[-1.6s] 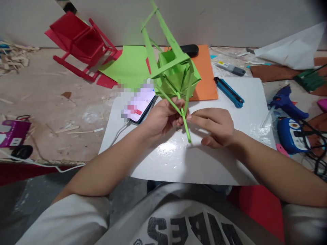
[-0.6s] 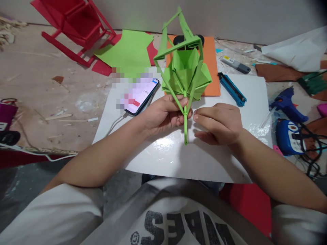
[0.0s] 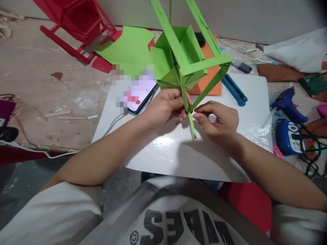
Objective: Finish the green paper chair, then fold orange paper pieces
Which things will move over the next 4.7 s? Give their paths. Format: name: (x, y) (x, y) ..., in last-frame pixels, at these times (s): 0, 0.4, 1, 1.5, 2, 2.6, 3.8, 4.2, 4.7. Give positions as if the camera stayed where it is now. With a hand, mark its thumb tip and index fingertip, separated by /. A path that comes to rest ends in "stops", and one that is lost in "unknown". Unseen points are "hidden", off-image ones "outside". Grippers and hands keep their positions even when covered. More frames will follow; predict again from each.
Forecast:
green paper chair: (183, 58) (183, 57) (184, 60) (183, 58) (183, 64) (185, 66) (185, 65) (184, 64) (175, 60)
right hand: (192, 114)/(192, 116) (194, 112)/(191, 115) (196, 113)/(192, 115) (195, 114)/(190, 114) (192, 114)/(190, 116) (196, 114)/(191, 115) (192, 114)/(192, 114) (195, 114)/(191, 115) (199, 123)/(189, 117)

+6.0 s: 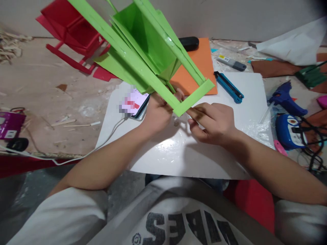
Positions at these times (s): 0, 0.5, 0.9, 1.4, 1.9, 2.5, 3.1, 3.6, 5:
green paper chair: (144, 49) (145, 53) (146, 53) (148, 52) (147, 56) (149, 54) (147, 50) (149, 50) (150, 51)
left hand: (195, 91)/(180, 103) (193, 92)/(179, 102) (193, 95)/(182, 104) (191, 100)/(183, 108) (193, 93)/(180, 102) (196, 94)/(182, 105) (195, 92)/(182, 101) (194, 93)/(184, 101) (193, 95)/(184, 102)
right hand: (192, 117)/(184, 111) (189, 118)/(183, 109) (189, 118)/(184, 112) (189, 118)/(187, 114) (197, 112)/(192, 109) (191, 111)/(188, 111) (191, 112)/(192, 113) (194, 113)/(186, 113) (183, 115)/(189, 119)

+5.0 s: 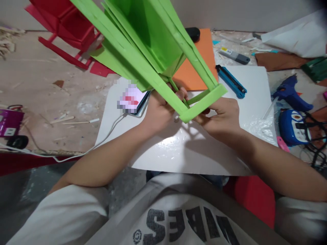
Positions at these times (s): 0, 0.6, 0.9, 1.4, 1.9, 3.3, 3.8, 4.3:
green paper chair: (147, 41) (138, 44) (141, 54) (138, 48) (142, 46) (137, 44) (128, 41) (116, 46)
left hand: (194, 89)/(184, 97) (185, 81)/(177, 93) (187, 78)/(178, 95) (191, 83)/(182, 95) (196, 90)/(184, 99) (186, 81)/(180, 90) (187, 88)/(178, 92) (181, 90)/(175, 97)
right hand: (183, 111)/(190, 115) (192, 111)/(190, 105) (190, 108)/(187, 106) (191, 108)/(187, 106) (187, 106)/(188, 111) (194, 111)/(184, 103) (189, 112)/(182, 100) (187, 116)/(181, 103)

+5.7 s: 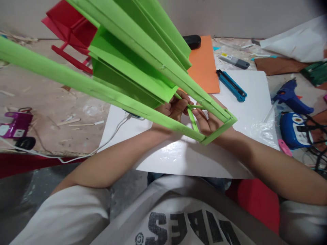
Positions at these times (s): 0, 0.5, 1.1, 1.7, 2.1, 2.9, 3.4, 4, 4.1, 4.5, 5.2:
green paper chair: (138, 61) (136, 59) (140, 54) (149, 59) (150, 60) (146, 59) stops
left hand: (192, 96)/(186, 104) (193, 96)/(186, 103) (191, 96)/(183, 102) (192, 84)/(183, 99) (192, 83)/(183, 99) (188, 79)/(181, 96) (188, 78)/(180, 95) (186, 82)/(179, 95) (185, 82)/(179, 95) (188, 83)/(182, 94) (186, 79)/(179, 97)

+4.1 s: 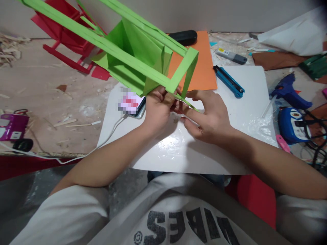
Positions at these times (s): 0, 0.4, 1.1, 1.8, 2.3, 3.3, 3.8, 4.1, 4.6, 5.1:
right hand: (184, 116)/(177, 107) (187, 112)/(180, 105) (189, 112)/(183, 102) (185, 114)/(179, 105) (188, 114)/(180, 103) (191, 113)/(181, 102) (191, 112)/(182, 103) (188, 112)/(180, 107) (191, 112)/(181, 103) (189, 112)/(182, 108)

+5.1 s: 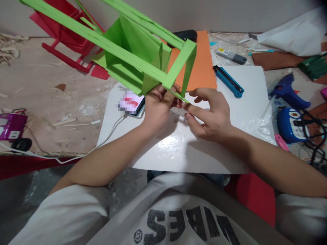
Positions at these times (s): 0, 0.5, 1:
right hand: (189, 111)/(182, 107) (188, 113)/(179, 101) (190, 107)/(188, 102)

